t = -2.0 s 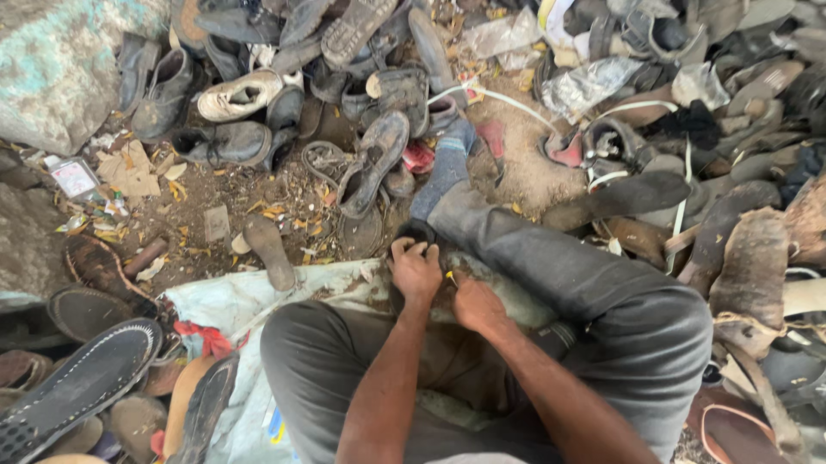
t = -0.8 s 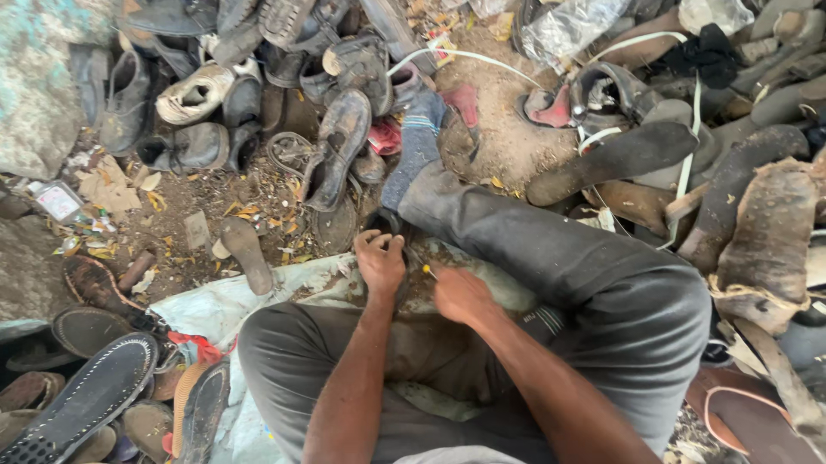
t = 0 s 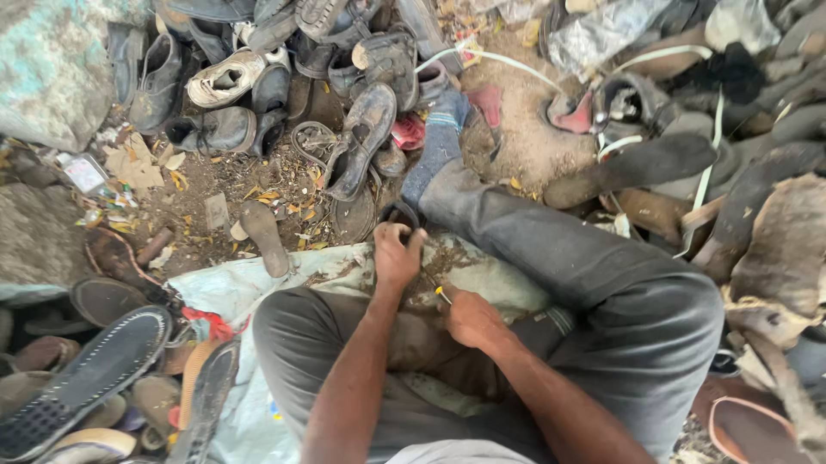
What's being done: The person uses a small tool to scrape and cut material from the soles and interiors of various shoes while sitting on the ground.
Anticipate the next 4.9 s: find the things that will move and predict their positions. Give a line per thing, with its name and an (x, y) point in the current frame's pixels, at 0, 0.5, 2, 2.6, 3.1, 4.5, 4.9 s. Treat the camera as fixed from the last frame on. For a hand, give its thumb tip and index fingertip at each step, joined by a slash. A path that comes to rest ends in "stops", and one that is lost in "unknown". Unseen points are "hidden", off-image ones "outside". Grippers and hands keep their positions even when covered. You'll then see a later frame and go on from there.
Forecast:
knife with yellow and black handle: (440, 291) (457, 268) (453, 309) (455, 294) (435, 227) (425, 233) (431, 246)
black leather shoe upper: (400, 232) (411, 222) (415, 231) (413, 242) (399, 243) (393, 243) (393, 250)
left hand: (423, 231)/(407, 229) (444, 236)/(409, 217) (431, 221)/(399, 219) (407, 231)/(422, 232) (399, 237)/(407, 243) (423, 245)/(403, 229) (418, 250)/(403, 233)
right hand: (442, 309)/(445, 286) (471, 284)/(465, 265) (453, 332)/(463, 305) (456, 315)/(471, 290) (452, 261)/(460, 239) (444, 248)/(435, 229) (449, 264)/(446, 261)

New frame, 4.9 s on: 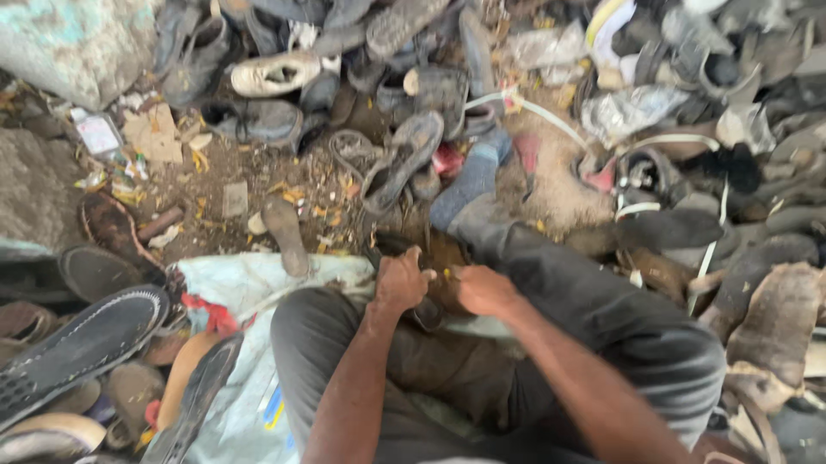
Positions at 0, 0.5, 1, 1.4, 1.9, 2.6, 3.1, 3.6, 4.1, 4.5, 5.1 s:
knife with yellow and black handle: (447, 272) (464, 339) (488, 309) (464, 298) (456, 305) (475, 279) (492, 276) (464, 289) (477, 280) (479, 282) (453, 260)
black leather shoe upper: (405, 269) (379, 295) (374, 261) (400, 262) (387, 190) hidden hidden hidden hidden hidden hidden
brown shoe sole: (448, 271) (448, 271) (448, 271) (448, 271) (448, 271) (429, 275) (385, 284) hidden hidden hidden hidden
dusty grey slip-on shoe: (403, 161) (403, 161) (403, 161) (403, 161) (403, 161) (403, 161) (403, 161) (401, 162) (400, 206) (409, 243) (412, 239)
left hand: (430, 274)/(418, 255) (416, 300)/(399, 272) (402, 246)/(382, 220) (415, 259)/(383, 230) (401, 198)/(375, 177) (424, 279)/(402, 284) (352, 325)/(358, 307) (387, 213)/(378, 198) (384, 242)/(372, 224) (406, 265)/(390, 255) (425, 260)/(419, 258)
right hand: (463, 292)/(458, 289) (480, 349)/(475, 346) (487, 316)/(490, 312) (470, 309)/(468, 301) (468, 323)/(467, 315) (478, 297)/(480, 283) (494, 297)/(497, 282) (469, 307)/(472, 298) (481, 297)/(483, 280) (482, 300)/(485, 284) (457, 274)/(457, 255)

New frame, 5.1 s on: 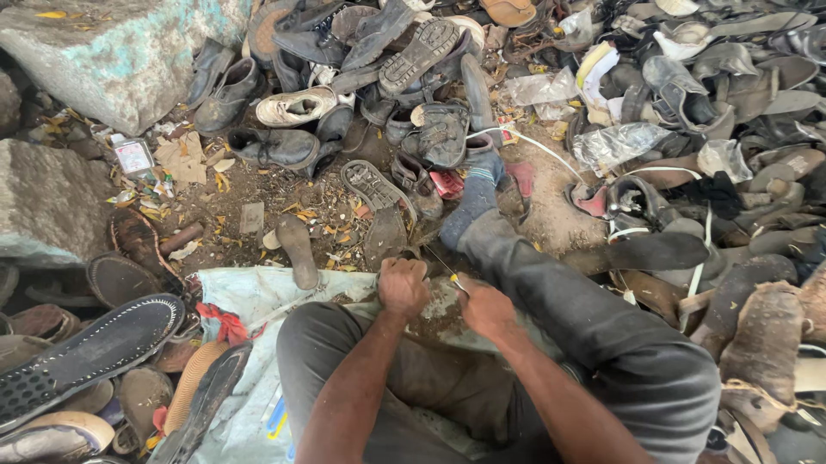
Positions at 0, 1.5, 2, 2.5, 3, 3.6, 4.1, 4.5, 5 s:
knife with yellow and black handle: (454, 278) (452, 301) (444, 302) (431, 301) (415, 305) (438, 340) (465, 324) (469, 323) (470, 341)
dusty grey slip-on shoe: (416, 258) (412, 263) (410, 265) (418, 265) (420, 270) (422, 284) (442, 276) (453, 276) (453, 278)
left hand: (427, 279)/(422, 276) (427, 275)/(414, 276) (425, 273)/(413, 272) (422, 272)/(412, 271) (422, 268)/(411, 267) (444, 305)/(428, 298) (461, 276)/(446, 285) (462, 274)/(451, 287) (451, 262)/(448, 273)
right hand: (458, 292)/(458, 274) (455, 310)/(451, 311) (448, 311)/(444, 319) (430, 313)/(433, 320) (413, 325)/(416, 319) (439, 359)/(438, 356) (467, 342)/(467, 338) (466, 343)/(470, 335) (467, 354)/(470, 345)

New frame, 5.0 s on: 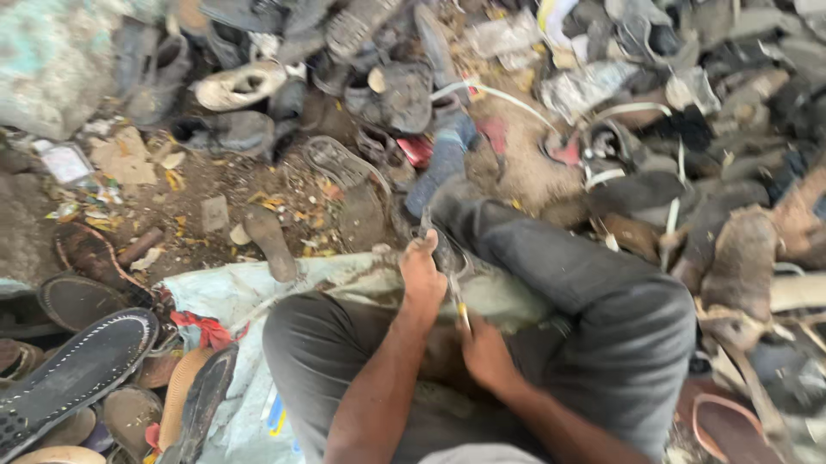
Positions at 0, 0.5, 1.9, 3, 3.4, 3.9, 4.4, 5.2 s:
knife with yellow and black handle: (461, 307) (445, 309) (445, 264) (429, 277) (428, 304) (441, 284) (441, 300) (444, 312)
dusty grey slip-on shoe: (436, 247) (437, 242) (394, 258) (397, 252) (398, 251) (411, 246) (418, 236) (428, 248)
left hand: (431, 231)/(431, 243) (425, 224)/(431, 230) (426, 240)/(418, 236) (413, 238)/(410, 237) (391, 232)/(391, 230) (419, 266)/(413, 262) (428, 256)/(419, 256) (428, 253)/(426, 256)
right hand: (460, 320)/(461, 311) (442, 316)/(439, 308) (442, 278)/(444, 275) (437, 298)/(436, 288) (430, 319)/(433, 308) (439, 294)/(439, 283) (445, 315)/(446, 313) (438, 331)/(445, 318)

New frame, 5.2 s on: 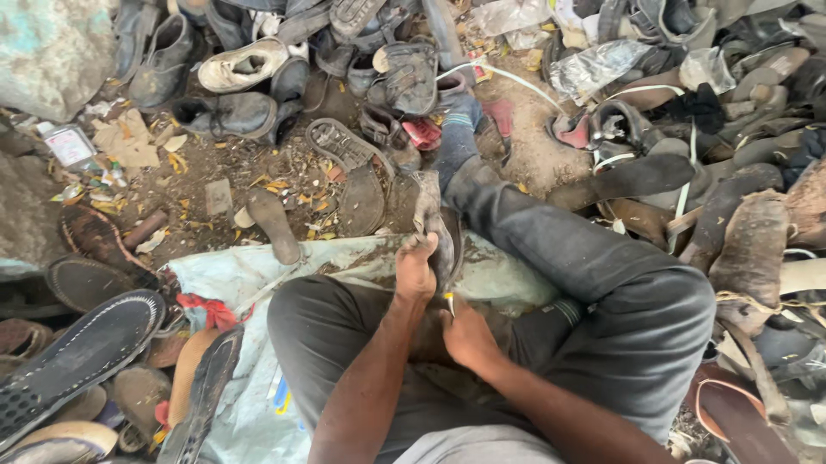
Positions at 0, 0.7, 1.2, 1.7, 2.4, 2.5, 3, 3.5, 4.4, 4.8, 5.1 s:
knife with yellow and black handle: (448, 296) (425, 335) (452, 243) (457, 210) (485, 237) (439, 245) (430, 278) (443, 277) (451, 286) (428, 281) (497, 295)
dusty grey slip-on shoe: (432, 232) (405, 225) (383, 231) (373, 224) (376, 225) (377, 225) (376, 232) (371, 247) (376, 261) (370, 263) (368, 279)
left hand: (432, 237)/(431, 240) (393, 224)/(401, 224) (395, 237)/(394, 237) (391, 236)/(367, 241) (411, 233)/(400, 239) (409, 234)/(399, 239) (403, 241)/(396, 243) (397, 246)/(389, 255) (396, 260)/(391, 262) (402, 263)/(395, 263) (365, 277)/(363, 278)
right hand: (442, 314)/(449, 302) (418, 360)/(423, 347) (440, 264)/(457, 264) (441, 232)/(452, 235) (499, 260)/(497, 248) (447, 263)/(445, 246) (440, 288)/(433, 259) (451, 287)/(439, 268) (465, 301)/(463, 297) (444, 290)/(445, 290) (503, 312)/(501, 309)

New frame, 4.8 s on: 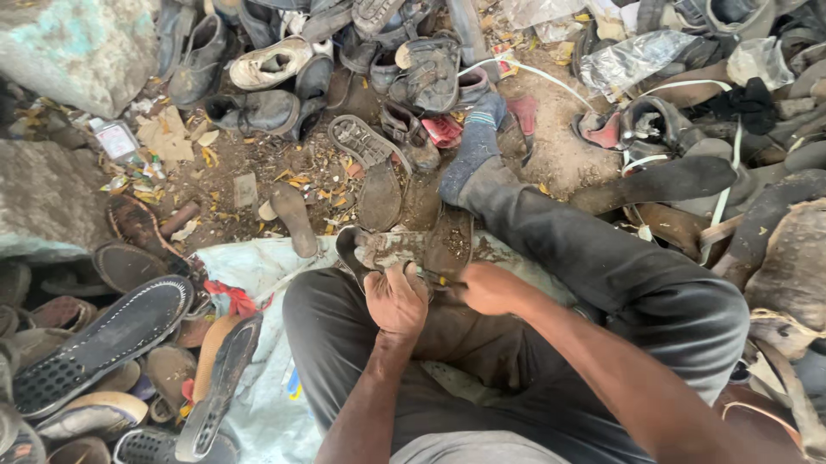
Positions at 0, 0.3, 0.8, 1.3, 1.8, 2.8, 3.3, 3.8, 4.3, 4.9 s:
knife with yellow and black handle: (441, 280) (507, 299) (492, 277) (488, 264) (502, 260) (486, 271) (479, 271) (492, 263) (484, 263) (491, 263)
dusty grey slip-on shoe: (381, 260) (377, 277) (821, 190) hidden hidden hidden hidden hidden hidden hidden
dark brown shoe sole: (449, 244) (449, 244) (449, 244) (441, 243) (331, 280) hidden hidden hidden hidden hidden
grey treaded shoe sole: (368, 144) (368, 144) (368, 144) (368, 144) (368, 144) (312, 151) hidden hidden hidden hidden
pink sandal with grey-brown underside: (378, 195) (378, 195) (378, 195) (378, 195) (378, 195) (378, 195) (378, 195) (381, 174) (411, 177) (416, 210)
left hand: (413, 262)/(406, 262) (375, 274)/(372, 276) (793, 287)/outside (432, 248)/(414, 260) (295, 304)/(299, 284) (305, 170)/(297, 165) (218, 249)/(220, 238) (395, 207)/(359, 188) (408, 224)/(400, 208) (419, 233)/(411, 228)
right hand: (457, 290)/(458, 290) (513, 317)/(512, 313) (503, 295)/(505, 273) (494, 283)/(496, 261) (504, 280)/(504, 255) (492, 288)/(496, 270) (485, 290)/(486, 268) (495, 280)/(500, 261) (490, 282)/(491, 261) (496, 285)/(498, 264)

